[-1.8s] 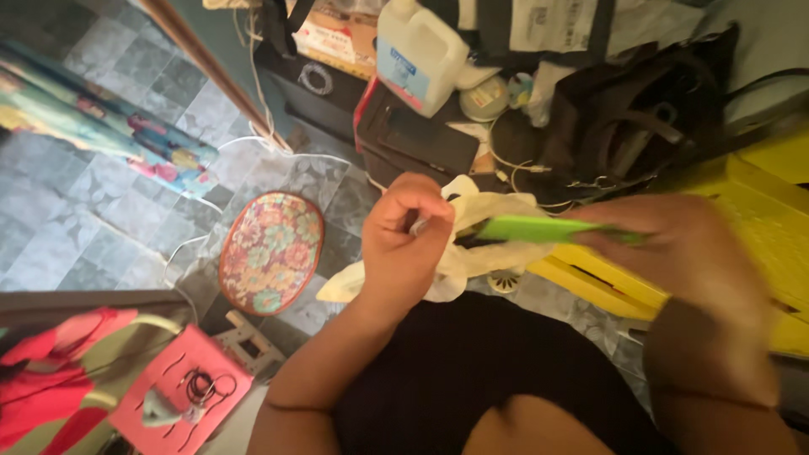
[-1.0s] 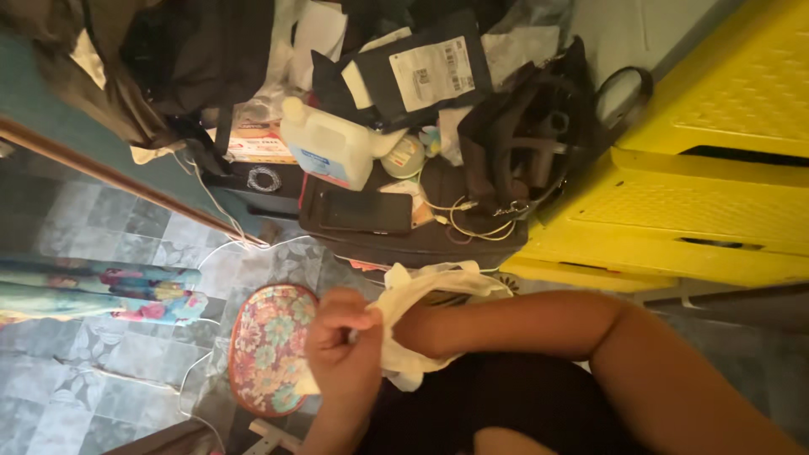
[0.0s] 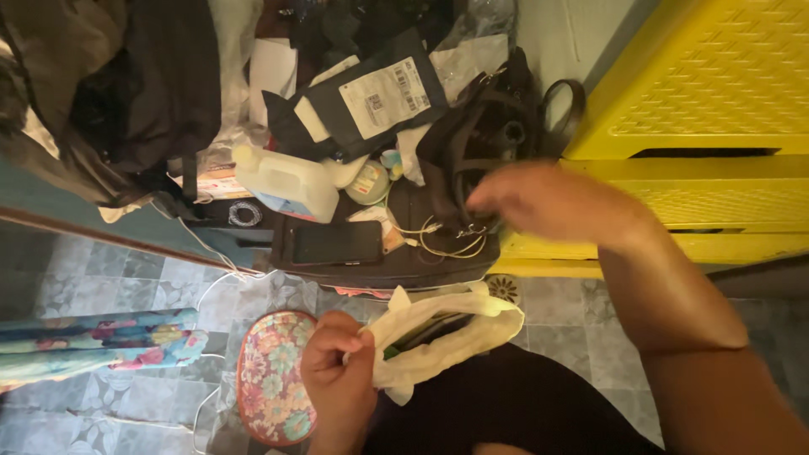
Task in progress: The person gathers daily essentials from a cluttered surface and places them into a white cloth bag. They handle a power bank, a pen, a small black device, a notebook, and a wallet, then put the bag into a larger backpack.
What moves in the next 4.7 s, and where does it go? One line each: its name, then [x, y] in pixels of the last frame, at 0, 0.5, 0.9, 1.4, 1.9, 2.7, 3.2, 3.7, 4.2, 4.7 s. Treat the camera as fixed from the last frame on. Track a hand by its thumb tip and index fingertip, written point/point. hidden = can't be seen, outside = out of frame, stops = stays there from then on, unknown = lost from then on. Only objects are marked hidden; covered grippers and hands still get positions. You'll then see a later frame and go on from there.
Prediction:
white cloth bag: [436, 336] [450, 325] [443, 318] [440, 319] [420, 315] [403, 358] [405, 367] [414, 379] [382, 357] [401, 351]
pale pink oval compact: hidden hidden hidden hidden [510, 193] [431, 307] hidden hidden hidden hidden
left hand: [372, 337]/[357, 344] [389, 324]/[377, 331] [388, 322]/[378, 328] [377, 321]/[366, 329] [360, 319]/[347, 331] [380, 360]/[365, 378] [375, 394]/[358, 416] [397, 405]/[383, 430] [285, 404]/[265, 432] [306, 405]/[293, 379]
right hand: [497, 219]/[475, 215] [446, 162]/[426, 154] [458, 187]/[463, 184] [457, 160]/[467, 156] [530, 209]/[529, 176] [441, 311]/[423, 296] [415, 341]/[398, 321] [410, 340]/[400, 322] [447, 299]/[431, 273] [499, 297]/[481, 267]

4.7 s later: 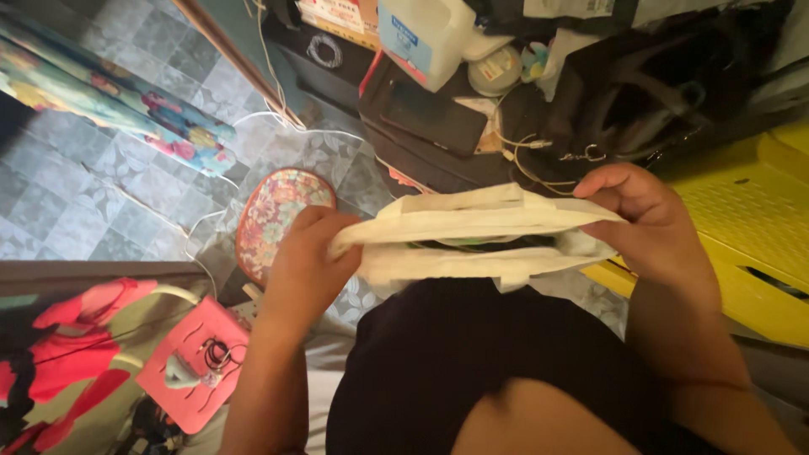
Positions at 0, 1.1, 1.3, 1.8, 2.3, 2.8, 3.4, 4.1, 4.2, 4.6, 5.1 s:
white cloth bag: [470, 236] [457, 214] [461, 223] [466, 231] [465, 232] [459, 230] [469, 239] [451, 232] [449, 232] [450, 226] [466, 223]
green comb: [470, 245] [438, 221] [440, 228] hidden hidden hidden hidden hidden hidden hidden [446, 229]
dark brown handbag: [664, 88] [664, 88] [638, 70] [628, 81] [637, 79] [635, 71] [636, 82] [629, 70] [632, 70] [635, 71] [656, 77]
small white bottle: hidden hidden hidden hidden hidden [659, 74] [623, 118] hidden hidden hidden hidden
left hand: [356, 247]/[354, 217] [405, 220]/[406, 215] [409, 228]/[405, 221] [430, 251]/[427, 231] [425, 255]/[421, 237] [432, 252]/[431, 228] [432, 258]/[430, 238] [416, 255]/[409, 239] [415, 255]/[407, 238] [418, 247]/[410, 233] [428, 232]/[420, 220]
right hand: [590, 227]/[588, 189] [644, 135]/[622, 116] [646, 86]/[645, 50] [624, 96]/[629, 90] [629, 88]/[634, 67] [665, 66]/[696, 8] [635, 99]/[654, 69] [624, 40]/[639, 27] [623, 35]/[639, 24] [623, 34]/[644, 29] [614, 80]/[624, 98]

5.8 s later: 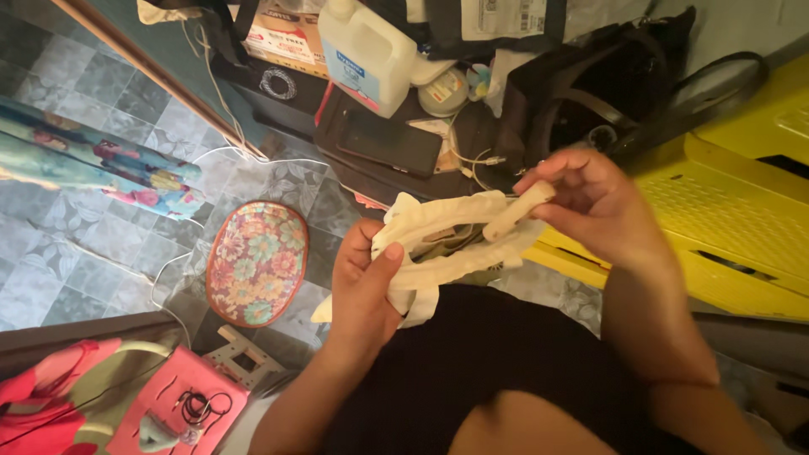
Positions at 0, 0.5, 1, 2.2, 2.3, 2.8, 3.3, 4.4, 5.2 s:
white cloth bag: [445, 243] [446, 242] [457, 238] [433, 247] [430, 246] [428, 252] [456, 255] [442, 263] [438, 241]
green comb: [426, 252] [432, 251] hidden [422, 253] [419, 253] [413, 261] [438, 260] [430, 269] [430, 242]
dark brown handbag: [594, 101] [594, 101] [594, 101] [556, 80] [559, 81] [570, 83] [566, 95] [594, 97] [594, 97]
cream cosmetic tube: [518, 211] [505, 210] [597, 106] hidden hidden hidden hidden hidden hidden
thin white pen: hidden hidden hidden hidden hidden hidden [581, 66] [527, 227] hidden
left hand: [396, 245]/[395, 236] [397, 250]/[396, 238] [396, 245]/[393, 239] [372, 261]/[369, 256] [371, 261]/[369, 257] [379, 269]/[372, 262] [398, 259]/[396, 253] [394, 273]/[390, 267] [401, 254]/[394, 246]
right hand: [537, 210]/[539, 179] [526, 209]/[534, 172] [609, 101]/[609, 76] [520, 106]/[525, 104] [522, 105]/[527, 103] [563, 89]/[568, 81] [605, 78]/[596, 55] [550, 235]/[541, 219] [443, 230]/[434, 215]

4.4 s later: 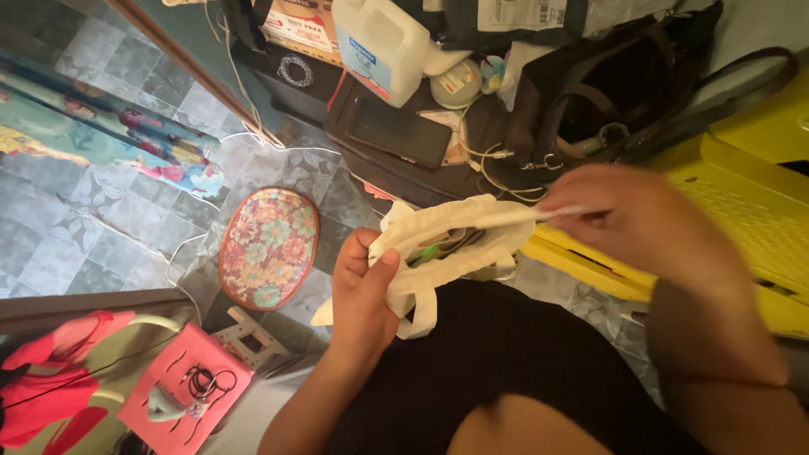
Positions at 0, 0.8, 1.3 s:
white cloth bag: [442, 246] [439, 224] [431, 223]
green comb: [430, 252] [431, 224] hidden
left hand: [393, 253]/[390, 246] [402, 234]/[396, 226] [405, 235]/[397, 223]
right hand: [554, 225]/[545, 208] [447, 216]/[439, 199] [435, 210]/[427, 199]

